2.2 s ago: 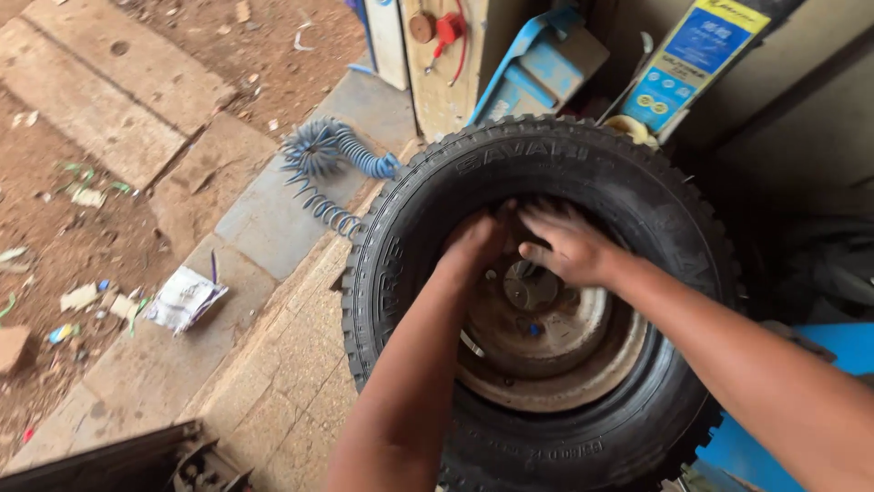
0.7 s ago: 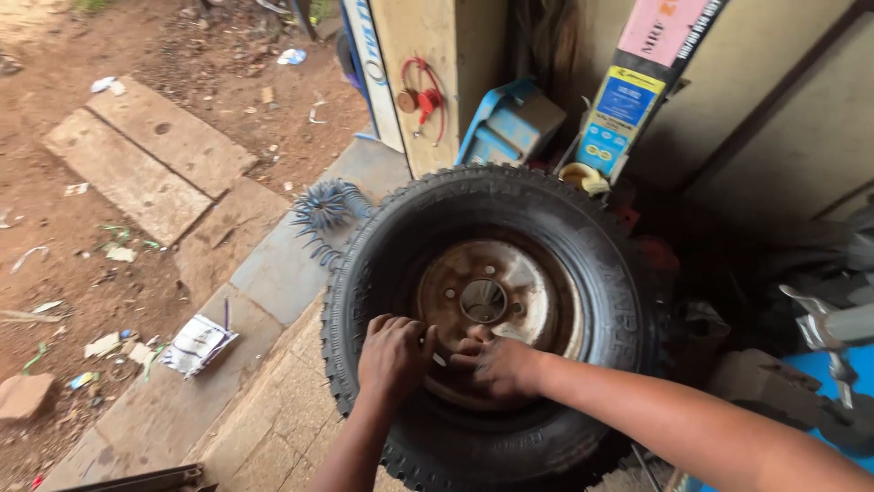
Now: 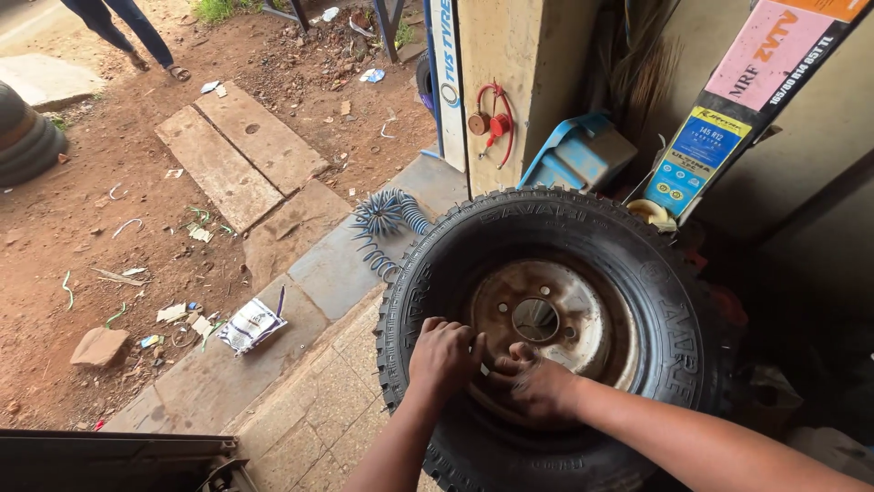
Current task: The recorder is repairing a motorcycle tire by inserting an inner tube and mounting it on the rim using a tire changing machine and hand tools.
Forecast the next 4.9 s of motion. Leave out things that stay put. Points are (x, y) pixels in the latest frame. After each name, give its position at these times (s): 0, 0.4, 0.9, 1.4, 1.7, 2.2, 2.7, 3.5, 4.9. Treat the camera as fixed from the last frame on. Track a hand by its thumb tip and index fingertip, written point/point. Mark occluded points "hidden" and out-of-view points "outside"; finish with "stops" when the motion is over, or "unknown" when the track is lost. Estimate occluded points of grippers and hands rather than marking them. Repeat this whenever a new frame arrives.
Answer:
black tire on rusty steel rim: (549, 342) (549, 340) (560, 338) (555, 335) (552, 330) (549, 337) (541, 336) (541, 343) (530, 342)
left hand: (483, 336)/(470, 342) (481, 334)/(469, 342) (482, 335)/(471, 346) (479, 336)/(469, 346) (479, 333)/(469, 344) (477, 334)/(467, 345) (475, 327)/(466, 338) (472, 329)/(463, 338) (435, 306)/(441, 310)
right hand: (510, 415)/(511, 407) (519, 409)/(508, 398) (538, 399)/(540, 400) (529, 413)/(512, 406) (526, 414)/(499, 400) (524, 413)/(498, 399) (530, 412)/(512, 401) (548, 397)/(539, 395) (572, 371)/(565, 372)

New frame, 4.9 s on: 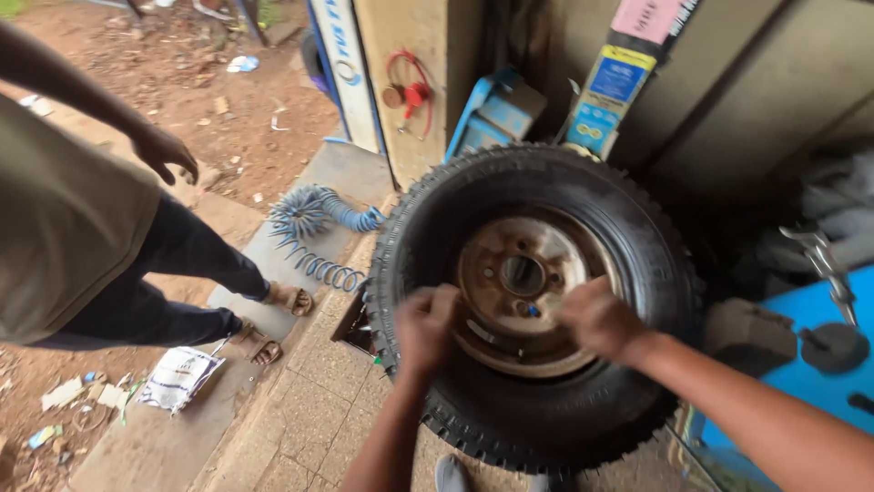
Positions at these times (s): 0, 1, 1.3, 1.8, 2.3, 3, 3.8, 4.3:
black tire on rusty steel rim: (530, 301) (512, 317) (508, 310) (504, 318) (518, 311) (525, 315) (538, 317) (543, 322)
left hand: (446, 290)/(449, 293) (352, 255)/(351, 273) (345, 261)/(356, 276) (327, 269)/(329, 280) (351, 265)/(346, 277) (696, 463)/(680, 452) outside/(663, 483) outside/(663, 474)
right hand: (576, 315)/(569, 319) (644, 276)/(687, 277) (643, 278)/(680, 278) (642, 273)/(680, 272) (651, 273)/(689, 270) (646, 279)/(684, 273) (634, 385)/(627, 370) (643, 370)/(638, 350)

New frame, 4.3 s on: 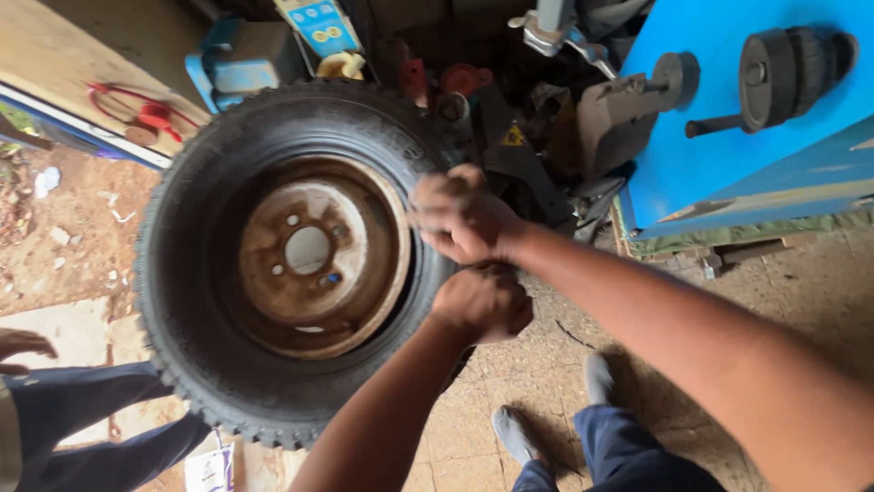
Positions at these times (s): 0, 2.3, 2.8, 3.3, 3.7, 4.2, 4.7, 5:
black tire on rusty steel rim: (311, 260) (336, 251) (334, 255) (333, 245) (326, 246) (318, 246) stops
long steel tire lever: hidden hidden (612, 93) (680, 195) (651, 247) (633, 266) (638, 268) (629, 269)
left hand: (531, 305)/(504, 307) (534, 267)/(513, 279) (537, 273)/(517, 284) (538, 279)/(518, 289) (544, 303)/(516, 309) (573, 281)/(552, 268) (636, 282)/(555, 246) (639, 278)/(554, 244)

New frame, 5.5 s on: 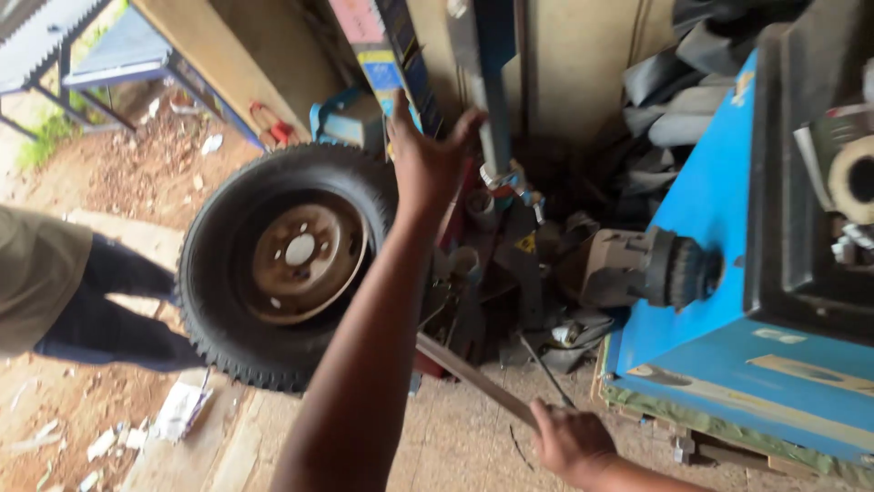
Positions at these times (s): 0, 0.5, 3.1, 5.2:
long steel tire lever: (485, 385) (483, 389) (503, 328) hidden
tire changer swing arm with mounting head: (485, 75) (487, 2) (360, 160) (233, 141)
left hand: (482, 118)/(414, 96) outside (350, 109)/(341, 107) (258, 128)/(179, 112)
right hand: (538, 431)/(537, 401) (536, 439)/(537, 412) (580, 382)/(578, 351) unknown

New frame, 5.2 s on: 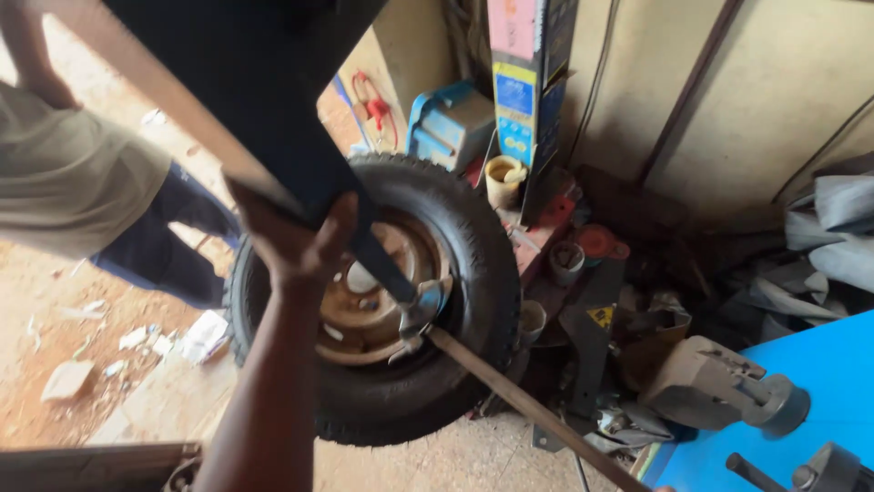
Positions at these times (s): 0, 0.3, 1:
long steel tire lever: hidden (553, 426) (593, 449)
tire changer swing arm with mounting head: (314, 184) (320, 188) (367, 212)
left hand: (349, 203)/(255, 156) (338, 198)/(237, 148) outside/(567, 429)

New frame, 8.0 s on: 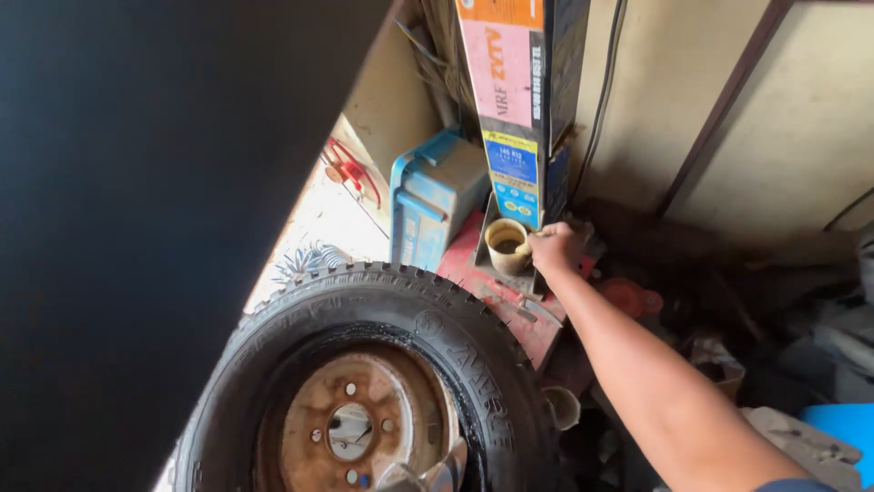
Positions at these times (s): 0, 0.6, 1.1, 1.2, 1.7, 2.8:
small lubricant brush: (527, 245) (521, 248) (522, 263) stops
right hand: (532, 238)/(542, 236) (522, 238)/(543, 240) (641, 365)/(652, 373) outside outside outside

